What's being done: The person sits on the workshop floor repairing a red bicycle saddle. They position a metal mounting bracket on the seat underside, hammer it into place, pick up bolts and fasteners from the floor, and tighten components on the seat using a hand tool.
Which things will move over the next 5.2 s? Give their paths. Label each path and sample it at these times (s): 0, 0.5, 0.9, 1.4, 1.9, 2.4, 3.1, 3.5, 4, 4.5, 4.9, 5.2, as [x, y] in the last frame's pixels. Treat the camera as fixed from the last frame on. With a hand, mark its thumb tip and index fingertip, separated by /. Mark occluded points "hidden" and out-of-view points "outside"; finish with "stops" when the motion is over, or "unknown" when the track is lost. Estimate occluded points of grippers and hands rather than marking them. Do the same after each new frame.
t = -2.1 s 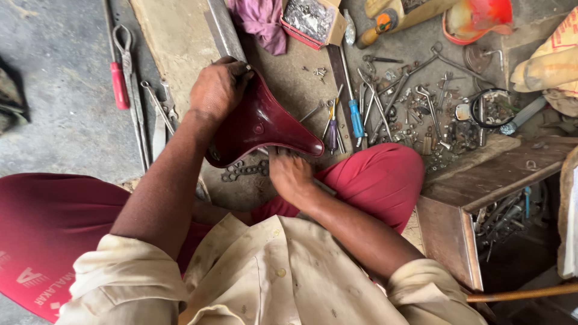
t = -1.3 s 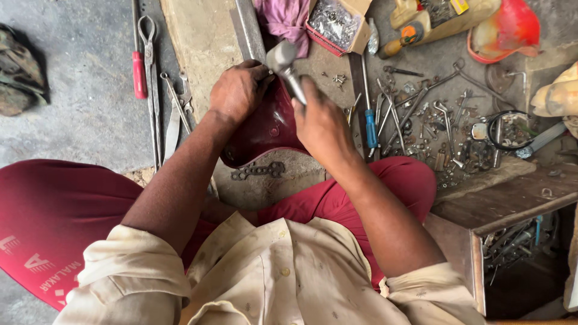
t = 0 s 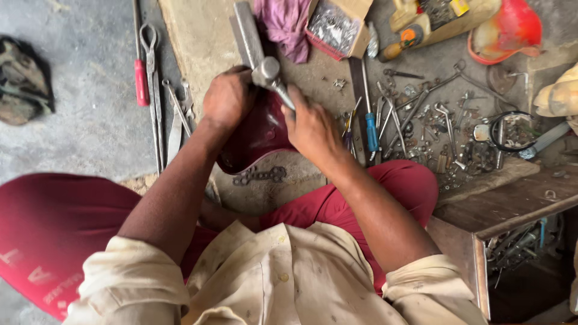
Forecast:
red bicycle saddle: [262, 131] [264, 131] [262, 133] [259, 145] [258, 159] [275, 146] [277, 129] [275, 130] [254, 185] [246, 207] [246, 203] [251, 202]
steel hammer: [282, 92] [280, 90] [285, 84] [315, 117] [308, 117] [326, 107] [323, 70] [318, 82] [326, 123] stops
left hand: [259, 85]/[261, 79] [255, 84]/[258, 77] [257, 85]/[258, 78] [258, 100]/[253, 88] [245, 124]/[241, 115] [271, 99]/[248, 72] [280, 89]/[251, 70] [273, 89]/[250, 70] [242, 139]/[237, 130] [238, 168]/[227, 158] [235, 169]/[231, 153] [241, 169]/[238, 146]
right hand: [283, 106]/[289, 77] [285, 105]/[289, 77] [285, 104]/[293, 74] [311, 127]/[318, 111] [311, 127]/[315, 118] [324, 118]/[334, 108] [320, 83]/[330, 48] [314, 97]/[321, 75] [285, 134]/[295, 132] [255, 178]/[260, 171] [259, 178]/[259, 168] [263, 184]/[263, 170]

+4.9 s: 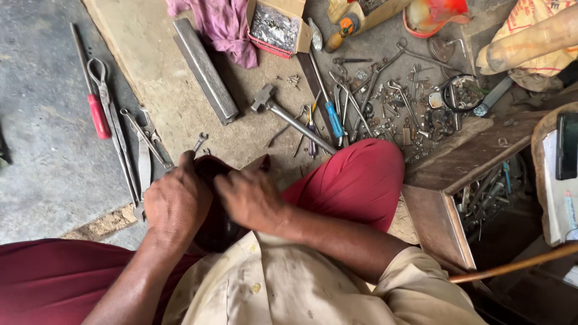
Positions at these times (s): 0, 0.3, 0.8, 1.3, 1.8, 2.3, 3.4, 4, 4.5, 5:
red bicycle saddle: [217, 206] [222, 204] [72, 134] [102, 129] [215, 189] [235, 184] [241, 180] [237, 186] [240, 188] [250, 194]
multi-hole flat spanner: [232, 180] [232, 180] [232, 180] [224, 165] hidden hidden hidden [252, 130] stops
small thin wrench: hidden hidden [209, 166] [226, 133] [226, 130] stops
long metal nail: hidden hidden [37, 128] [147, 143] [222, 152] hidden [244, 134] [243, 146] [242, 157] [245, 155]
left hand: [199, 175]/[193, 161] [205, 175]/[199, 153] outside/[5, 140] [53, 135]/[58, 118] [205, 161]/[185, 138] [216, 162]/[211, 157] [215, 163]/[212, 162] [220, 152]/[219, 150] [230, 154]/[225, 154] [232, 157]/[227, 156]
right hand: [223, 179]/[221, 169] [228, 184]/[225, 170] [254, 149]/[253, 143] [241, 164]/[231, 159] [212, 169]/[222, 162] [240, 145]/[247, 149] [235, 151]/[242, 148] [239, 163]/[245, 158] [243, 161]/[252, 160] [241, 158]/[250, 157]

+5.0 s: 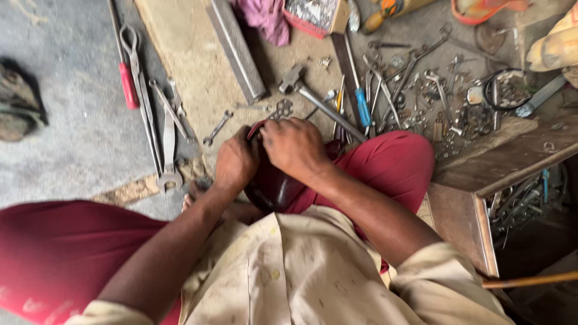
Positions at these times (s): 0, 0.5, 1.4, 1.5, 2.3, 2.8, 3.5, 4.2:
red bicycle saddle: [273, 176] [272, 170] [247, 145] [247, 144] [275, 154] [261, 141] [229, 218] [223, 221]
long metal nail: [270, 136] [272, 134] [294, 152] stops
small silver rivet: hidden hidden hidden [326, 58] hidden hidden [224, 153] [226, 148]
left hand: [257, 137]/[252, 136] [257, 134]/[252, 131] [244, 110]/[240, 104] [246, 111]/[241, 104] [250, 138]/[271, 117] [231, 137]/[245, 117] [213, 142]/[227, 128] [214, 149]/[229, 122]
right hand: [268, 139]/[277, 138] [277, 145]/[282, 142] [325, 63]/[325, 55] [326, 61]/[329, 54] outside [320, 219]/[324, 202] [240, 156]/[234, 147] [244, 147]/[235, 140]

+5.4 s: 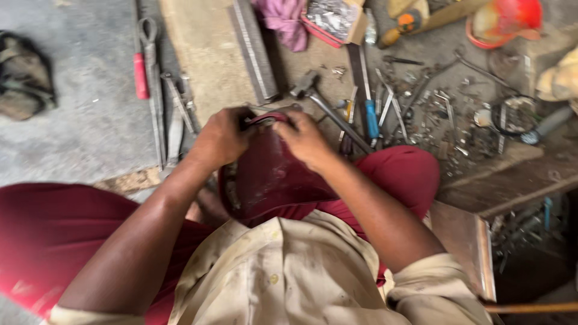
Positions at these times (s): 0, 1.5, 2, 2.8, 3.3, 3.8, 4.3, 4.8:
red bicycle saddle: [269, 172] [284, 122] [286, 124] [287, 123] [285, 125] [275, 133] [272, 134] [283, 126]
purple-handled screwdriver: [347, 137] [347, 137] hidden hidden hidden hidden hidden [375, 80]
left hand: [258, 128]/[253, 120] [268, 77]/[246, 66] [275, 80]/[256, 71] [276, 78]/[258, 69] [271, 81]/[252, 71] [285, 100]/[259, 79] [275, 93]/[254, 80] [271, 84]/[252, 84]
right hand: [273, 123]/[267, 120] [299, 73]/[303, 61] [342, 89]/[356, 86] unknown

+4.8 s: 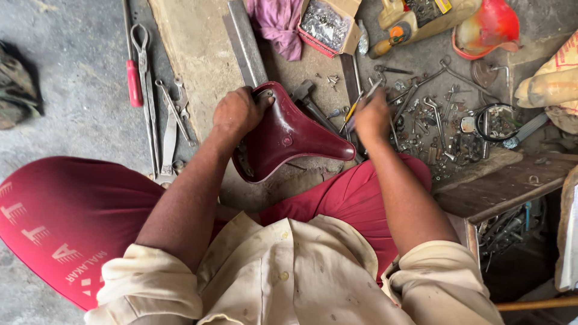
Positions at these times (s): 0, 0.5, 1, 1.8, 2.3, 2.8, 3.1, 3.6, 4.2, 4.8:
purple-handled screwdriver: [370, 92] [297, 105] [281, 102] [283, 102] [281, 97] [280, 94] [279, 92] [278, 89] [282, 100] [277, 95]
right hand: [364, 89]/[372, 87] [300, 117]/[299, 97] [285, 114]/[286, 98] [285, 112]/[287, 95] [287, 98]/[292, 99] [277, 85]/[281, 69] [281, 77]/[280, 68] [280, 94]/[280, 88] [285, 109]/[284, 96] [288, 105]/[287, 100]

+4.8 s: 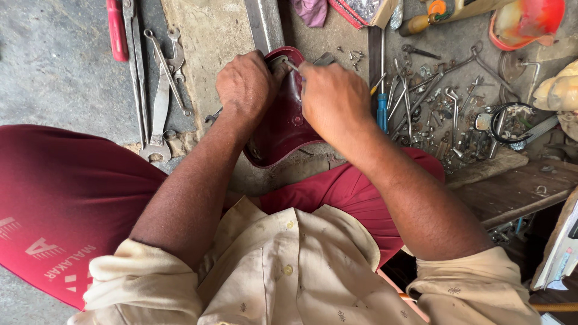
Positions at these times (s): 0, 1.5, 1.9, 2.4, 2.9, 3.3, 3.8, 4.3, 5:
red bicycle saddle: [284, 117] [291, 119] [291, 116] [282, 122] [265, 115] [273, 115] [274, 111] [270, 102] [263, 105]
steel hammer: [325, 60] [325, 60] [325, 60] [325, 60] [325, 60] [340, 93] [336, 81] [336, 85] [318, 74]
purple-handled screwdriver: [297, 70] hidden [302, 59] hidden hidden hidden hidden [325, 160] [325, 160]
left hand: [292, 69]/[259, 69] [266, 86]/[262, 57] [265, 83]/[257, 63] [266, 86]/[255, 72] [261, 82]/[253, 68] [263, 75]/[250, 61] [266, 62]/[248, 64] [266, 59]/[251, 52] [258, 62]/[243, 50]
right hand: [312, 84]/[310, 78] [300, 56]/[302, 57] [314, 62]/[306, 57] [299, 77]/[301, 77] [303, 97]/[304, 86] [337, 125]/[344, 113] [334, 91]/[345, 85] [335, 100]/[350, 82] [321, 90]/[330, 64]

